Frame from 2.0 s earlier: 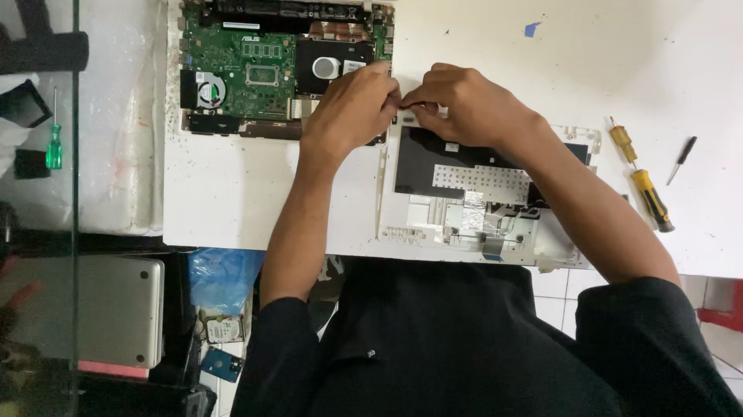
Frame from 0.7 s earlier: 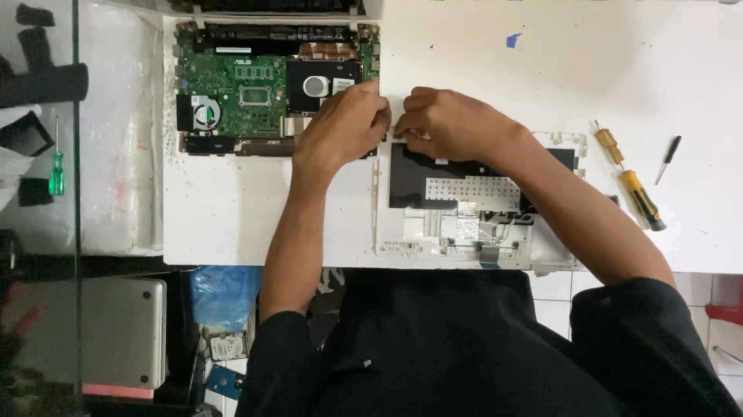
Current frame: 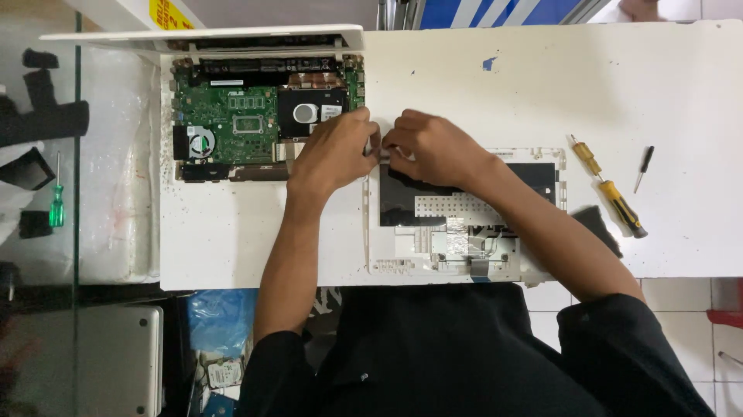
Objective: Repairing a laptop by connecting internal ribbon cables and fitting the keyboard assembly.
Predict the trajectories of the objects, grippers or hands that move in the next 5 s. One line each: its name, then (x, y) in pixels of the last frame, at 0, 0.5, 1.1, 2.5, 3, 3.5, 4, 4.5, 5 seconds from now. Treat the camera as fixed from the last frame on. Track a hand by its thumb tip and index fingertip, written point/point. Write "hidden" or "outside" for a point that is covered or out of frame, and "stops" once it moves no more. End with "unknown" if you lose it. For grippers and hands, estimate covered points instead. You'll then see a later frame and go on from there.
left hand: (376, 158)/(366, 155) (375, 152)/(366, 148) (371, 151)/(366, 143) (367, 139)/(364, 139) (365, 136)/(362, 144) (364, 135)/(364, 145) (368, 137)/(363, 144) stops
right hand: (388, 154)/(395, 156) (388, 146)/(387, 135) (387, 141)/(391, 137) (387, 135)/(394, 140) (387, 145)/(388, 143) (396, 141)/(397, 139) (393, 143)/(394, 139) (389, 152)/(393, 147) (395, 140)/(397, 136)

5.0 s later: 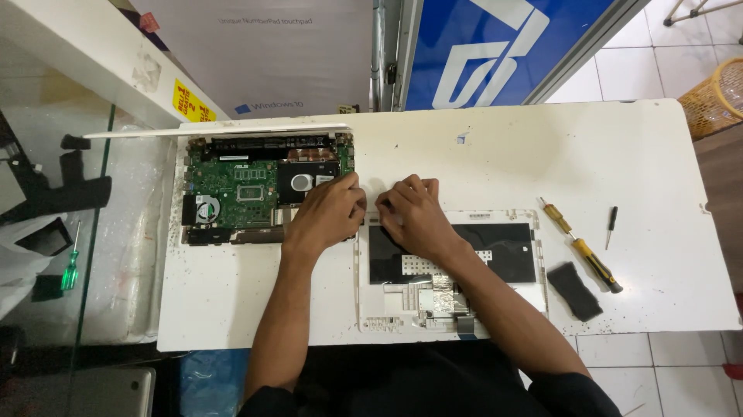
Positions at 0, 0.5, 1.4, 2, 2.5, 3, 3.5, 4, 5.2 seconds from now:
small black pry tool: hidden hidden hidden (395, 186) (364, 211) (361, 221) (360, 242) (360, 263) (354, 329)
right hand: (380, 208)/(382, 205) (374, 220)/(374, 216) (381, 206)/(378, 208) (392, 196)/(392, 182) (367, 217)/(360, 208) (367, 219)/(361, 219) (368, 255)/(358, 256) (368, 276)/(360, 267) (360, 334)/(351, 328)

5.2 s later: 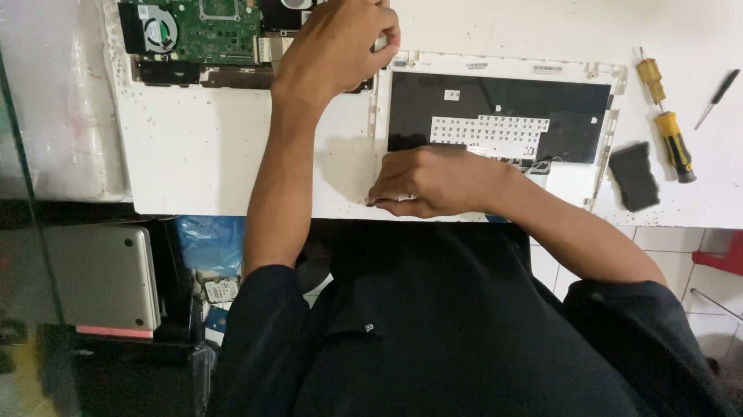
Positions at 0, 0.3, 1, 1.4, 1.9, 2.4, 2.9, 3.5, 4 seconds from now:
small black pry tool: (371, 204) (375, 211) hidden hidden hidden (379, 104) (376, 112) (374, 117) (376, 118)
right hand: (380, 210)/(367, 202) (377, 223)/(360, 212) (378, 181)/(373, 170) (378, 165)/(382, 169) (385, 128)/(392, 131) (385, 109)/(387, 102) (379, 118)/(381, 109) (381, 118)/(382, 112) (382, 117)/(385, 116)

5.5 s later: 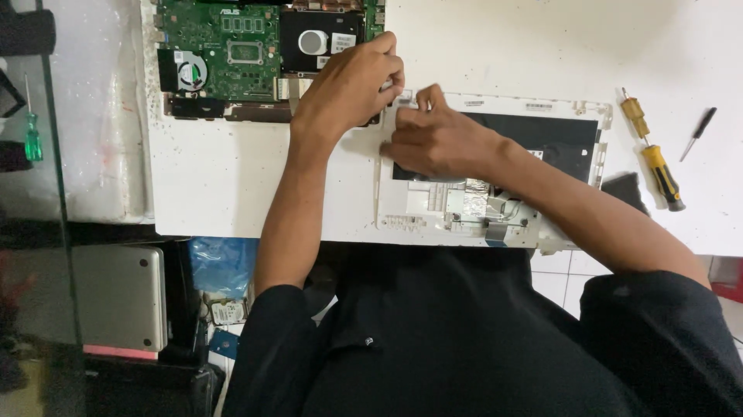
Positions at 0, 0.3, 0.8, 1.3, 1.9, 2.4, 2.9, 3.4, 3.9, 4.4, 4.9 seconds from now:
small black pry tool: hidden hidden hidden (435, 90) (474, 81) (506, 73) stops
dark grey foam sponge: (623, 191) (623, 191) (623, 191) (623, 191) (623, 191) (623, 191) (637, 206) (638, 205) (619, 180) (374, 168) (374, 198)
left hand: (395, 83)/(389, 93) (392, 87)/(388, 93) (391, 87)/(387, 93) (398, 86)/(391, 90) (419, 82)/(408, 88) (511, 133)/(492, 139) unknown
right hand: (386, 147)/(395, 151) (387, 136)/(400, 143) (389, 127)/(397, 135) (430, 93)/(431, 87) (470, 138)/(462, 134) (521, 89)/(529, 64) (657, 231)/(679, 211) (631, 240)/(661, 212) (627, 196)/(619, 161) (400, 167)/(381, 163) (400, 201)/(378, 191)

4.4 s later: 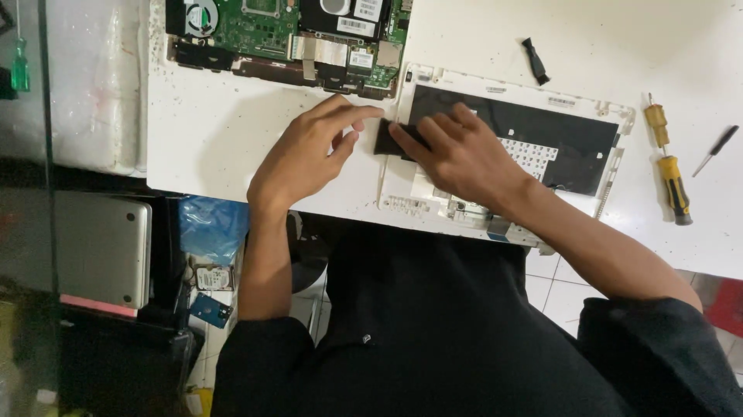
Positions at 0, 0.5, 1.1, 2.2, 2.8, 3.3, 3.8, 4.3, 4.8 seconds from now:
dark grey foam sponge: (395, 138) (390, 170) (383, 186) (420, 156) (400, 185) (404, 174) (407, 172) (440, 84) (426, 80)
left hand: (352, 133)/(378, 111) (365, 132)/(400, 131) (366, 130)/(397, 138) (384, 202)/(398, 107) (381, 212)/(394, 107) (381, 213)/(399, 106) (375, 217)/(393, 100) (379, 215)/(390, 120) (390, 205)/(393, 113)
right hand: (418, 142)/(398, 136) (414, 177)/(392, 165) (395, 193)/(391, 190) (430, 163)/(437, 146) (395, 189)/(379, 184) (400, 180)/(390, 173) (390, 188)/(389, 187) (421, 107)/(414, 100) (424, 114)/(418, 108)

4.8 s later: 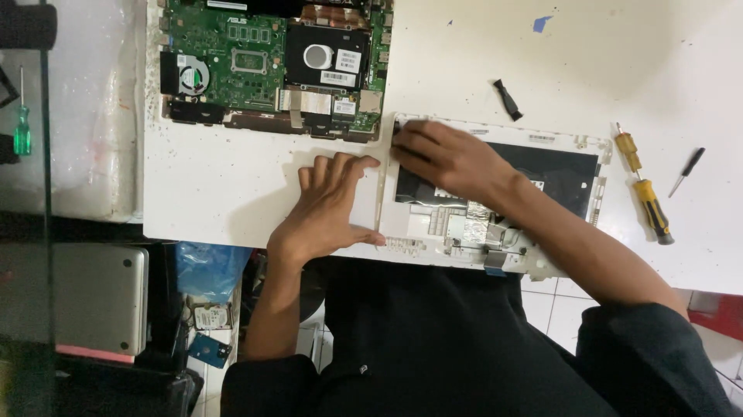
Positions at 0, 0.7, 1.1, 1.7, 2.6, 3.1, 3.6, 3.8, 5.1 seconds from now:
dark grey foam sponge: (403, 137) (405, 125) (417, 106) (414, 138) (419, 107) (429, 103) (422, 109) (421, 103) (439, 114)
left hand: (380, 247)/(377, 162) (385, 248)/(381, 160) (385, 246)/(388, 154) (386, 250)/(390, 160) (386, 249)/(389, 163) (387, 247)/(392, 161) (389, 247)/(392, 161) (388, 247)/(392, 162) (396, 157)/(401, 111)
right hand: (406, 161)/(400, 155) (405, 125)/(393, 121) (410, 111)/(401, 104) (397, 153)/(396, 148) (427, 105)/(416, 106) (429, 107)/(419, 97) (423, 115)/(421, 115) (418, 121)/(412, 107) (445, 103)/(437, 111)

